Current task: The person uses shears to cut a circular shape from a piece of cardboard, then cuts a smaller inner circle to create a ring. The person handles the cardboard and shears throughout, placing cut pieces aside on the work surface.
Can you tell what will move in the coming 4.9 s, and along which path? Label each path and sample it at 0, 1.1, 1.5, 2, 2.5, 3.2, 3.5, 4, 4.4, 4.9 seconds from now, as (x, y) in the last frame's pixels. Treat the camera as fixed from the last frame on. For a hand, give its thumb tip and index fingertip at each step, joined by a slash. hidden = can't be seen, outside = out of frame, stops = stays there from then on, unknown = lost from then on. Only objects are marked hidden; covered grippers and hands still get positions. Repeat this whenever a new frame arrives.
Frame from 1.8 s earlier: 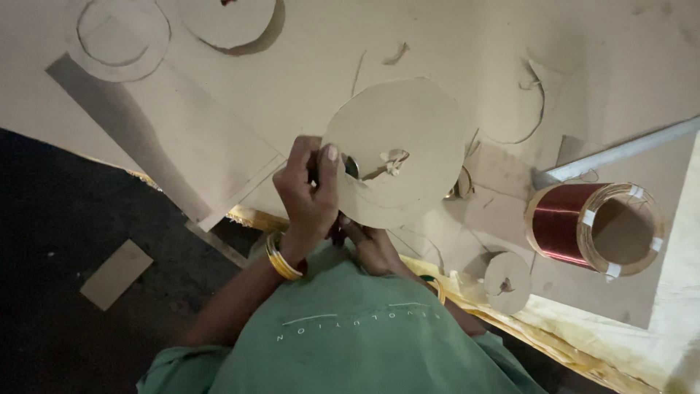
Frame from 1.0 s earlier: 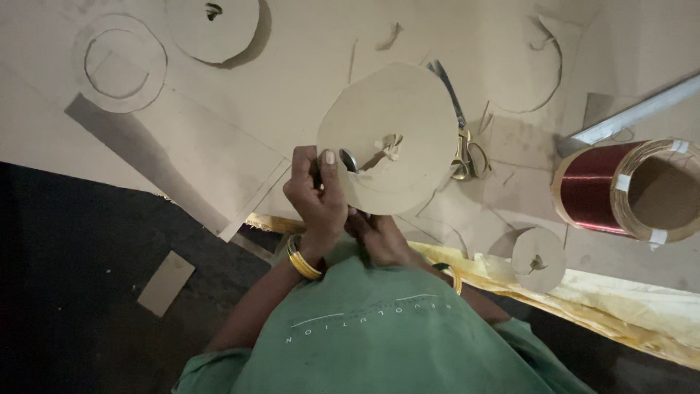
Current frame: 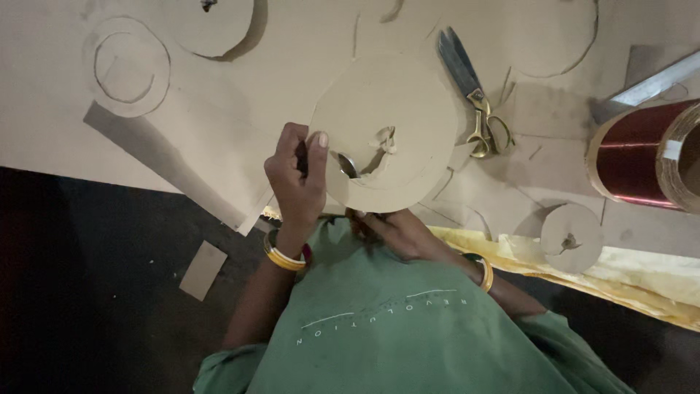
cardboard disc cut into a ring: (384, 134) (368, 132) (366, 132) (359, 132) (367, 137) (378, 127) (376, 126) (377, 132) (379, 128) (377, 134)
red-handled metal snips: (350, 171) (352, 179) (344, 179) (342, 182) (346, 185) (351, 173) (348, 175) (353, 177) (352, 173) (350, 182)
left hand: (320, 133)/(312, 146) (314, 151)/(313, 167) (307, 149)/(305, 164) (305, 146)/(306, 166) (311, 159)/(313, 170) (325, 151)/(326, 164) (311, 116)/(304, 124) (315, 136)/(313, 143) (315, 135)/(315, 139) (312, 134)/(312, 150)
right hand: (360, 211)/(353, 213) (358, 230)/(362, 228) (362, 231)/(350, 224) (353, 225)/(354, 228) (351, 221)/(348, 219) (352, 212)/(351, 211) (351, 212)/(353, 219) (352, 215)/(351, 220) (358, 218)/(355, 215) (357, 223)/(349, 210)

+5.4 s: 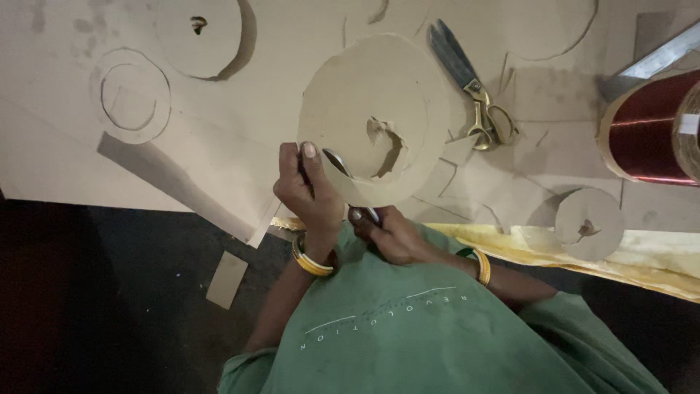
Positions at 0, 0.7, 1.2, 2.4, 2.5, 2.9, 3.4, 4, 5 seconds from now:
left hand: (307, 145)/(313, 166) (314, 137)/(313, 148) (320, 138)/(319, 149) (315, 129)/(313, 153) (316, 133)/(316, 155) (316, 127)/(314, 147) (314, 121)/(310, 144) (321, 133)/(319, 153) (321, 145)/(319, 157)
right hand: (353, 213)/(352, 217) (353, 211)/(354, 221) (351, 207)/(347, 216) (354, 209)/(361, 226) (353, 208)/(350, 211) (356, 206)/(361, 220) (356, 214)/(359, 224) (357, 210)/(367, 225) (355, 208)/(356, 220)

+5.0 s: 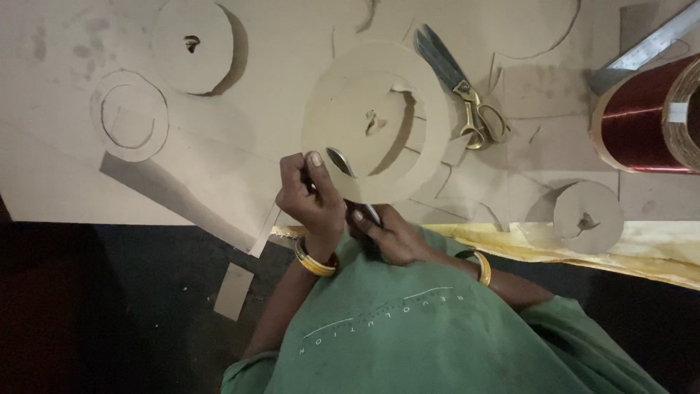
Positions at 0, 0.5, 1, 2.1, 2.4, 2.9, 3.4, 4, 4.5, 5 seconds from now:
left hand: (314, 153)/(314, 164) (301, 121)/(296, 141) (310, 140)/(308, 157) (307, 111)/(296, 117) (300, 123)/(296, 131) (305, 138)/(300, 143) (314, 152)/(311, 152) (312, 131)/(311, 140) (319, 139)/(321, 150) (315, 123)/(312, 140)

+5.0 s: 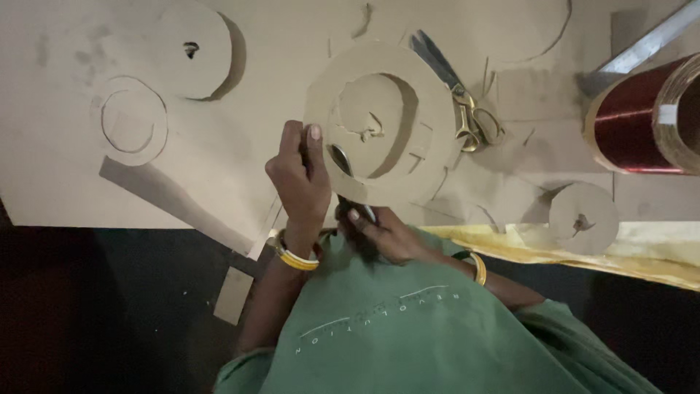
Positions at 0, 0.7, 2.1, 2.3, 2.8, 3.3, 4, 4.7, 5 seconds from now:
cardboard disc cut into a ring: (381, 123) (379, 122) (381, 128) (373, 128) (381, 128) (327, 99) (341, 82) (313, 68) (326, 114)
red-handled metal snips: (349, 175) (352, 172) (354, 173) (350, 177) (349, 173) (359, 196) (345, 196) stops
large brass-handled scissors: (458, 93) (458, 93) (458, 93) (458, 93) (458, 93) (458, 93) (463, 99) (358, 195) (320, 192)
left hand: (314, 127)/(310, 143) (318, 140)/(320, 159) (320, 141)/(321, 155) (306, 118)/(299, 135) (318, 137)/(313, 140) (261, 122)/(271, 137) (294, 132)/(294, 125) (261, 117)/(264, 118) (276, 141)/(276, 143)
right hand: (352, 213)/(347, 220) (353, 209)/(347, 220) (360, 218)/(356, 210) (360, 218)/(360, 217) (351, 210)/(351, 212) (372, 214)/(359, 187) (478, 142)/(486, 134) (412, 218)/(410, 214) (370, 209)/(343, 182)

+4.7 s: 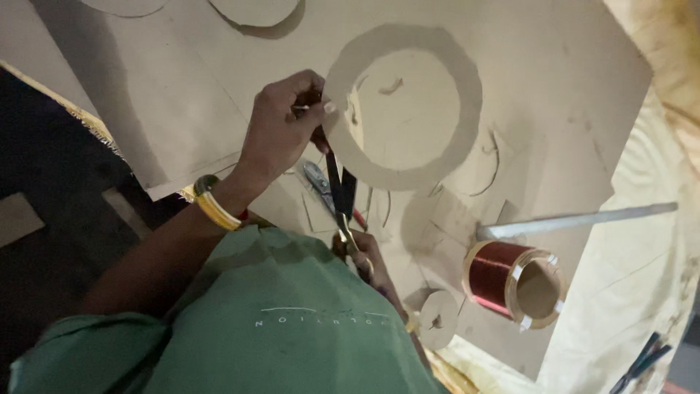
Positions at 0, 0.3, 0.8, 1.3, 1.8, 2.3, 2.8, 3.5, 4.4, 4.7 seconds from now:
cardboard disc cut into a ring: (402, 107) (385, 141) (392, 168) (406, 174) (414, 173) (410, 178) (405, 159) outside outside outside
cardboard disc with pierced center: (254, 8) (254, 8) (254, 8) (254, 8) (254, 8) (254, 8) (254, 8) (254, 8) outside outside
red-handled metal snips: (326, 195) (326, 195) (326, 195) (326, 195) (326, 195) (326, 195) (326, 195) (326, 195) (352, 212) (362, 239)
large brass-handled scissors: (342, 213) (335, 189) (339, 180) (353, 179) (350, 175) (351, 184) (347, 184) (377, 145) (413, 130) (413, 130)
left hand: (334, 102)/(332, 104) (329, 126)/(323, 127) (334, 152)/(329, 144) (344, 157)/(339, 150) (348, 150)/(346, 146) (356, 155)/(349, 147) (340, 150)/(335, 148) outside (269, 22)/outside (262, 13)/outside
right hand: (362, 258)/(344, 256) (348, 230)/(320, 195) (341, 213)/(323, 177) (350, 208)/(343, 171) (343, 215)/(333, 179) (341, 224)/(333, 181) (332, 218)/(331, 171) (371, 169)/(363, 159) (360, 248)/(369, 250) (357, 260)/(357, 271)

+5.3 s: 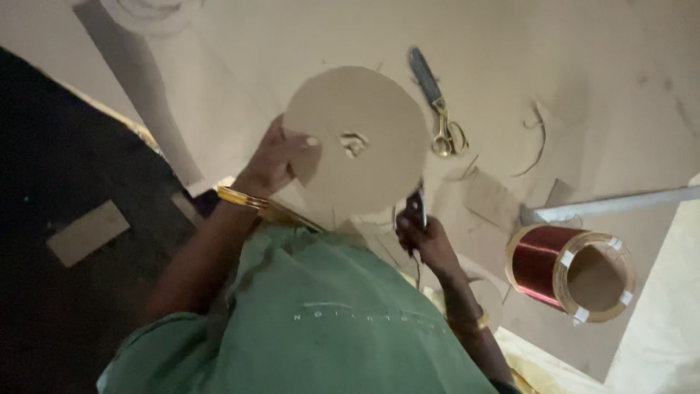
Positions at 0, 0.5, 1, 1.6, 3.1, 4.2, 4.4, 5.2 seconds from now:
cardboard disc with pierced center: (354, 141) (379, 228) (382, 223) (376, 194) (419, 190) (405, 181) (398, 184) (386, 185)
red-handled metal snips: (417, 208) (386, 225) (381, 217) (367, 193) (402, 176) (397, 191) (397, 194) (375, 199)
left hand: (312, 140)/(313, 109) (341, 189)/(349, 170) (344, 182)/(345, 153) (340, 167)/(336, 141) (387, 157)/(380, 157) (390, 159)/(381, 166) (380, 165)/(369, 175) (386, 156)/(374, 160)
right hand: (402, 221)/(399, 229) (395, 274)/(394, 255) (392, 277)/(391, 253) (362, 242)/(362, 226) (366, 221)/(356, 229) (357, 237)/(353, 237) (358, 235)/(349, 229) (344, 245)/(336, 240)

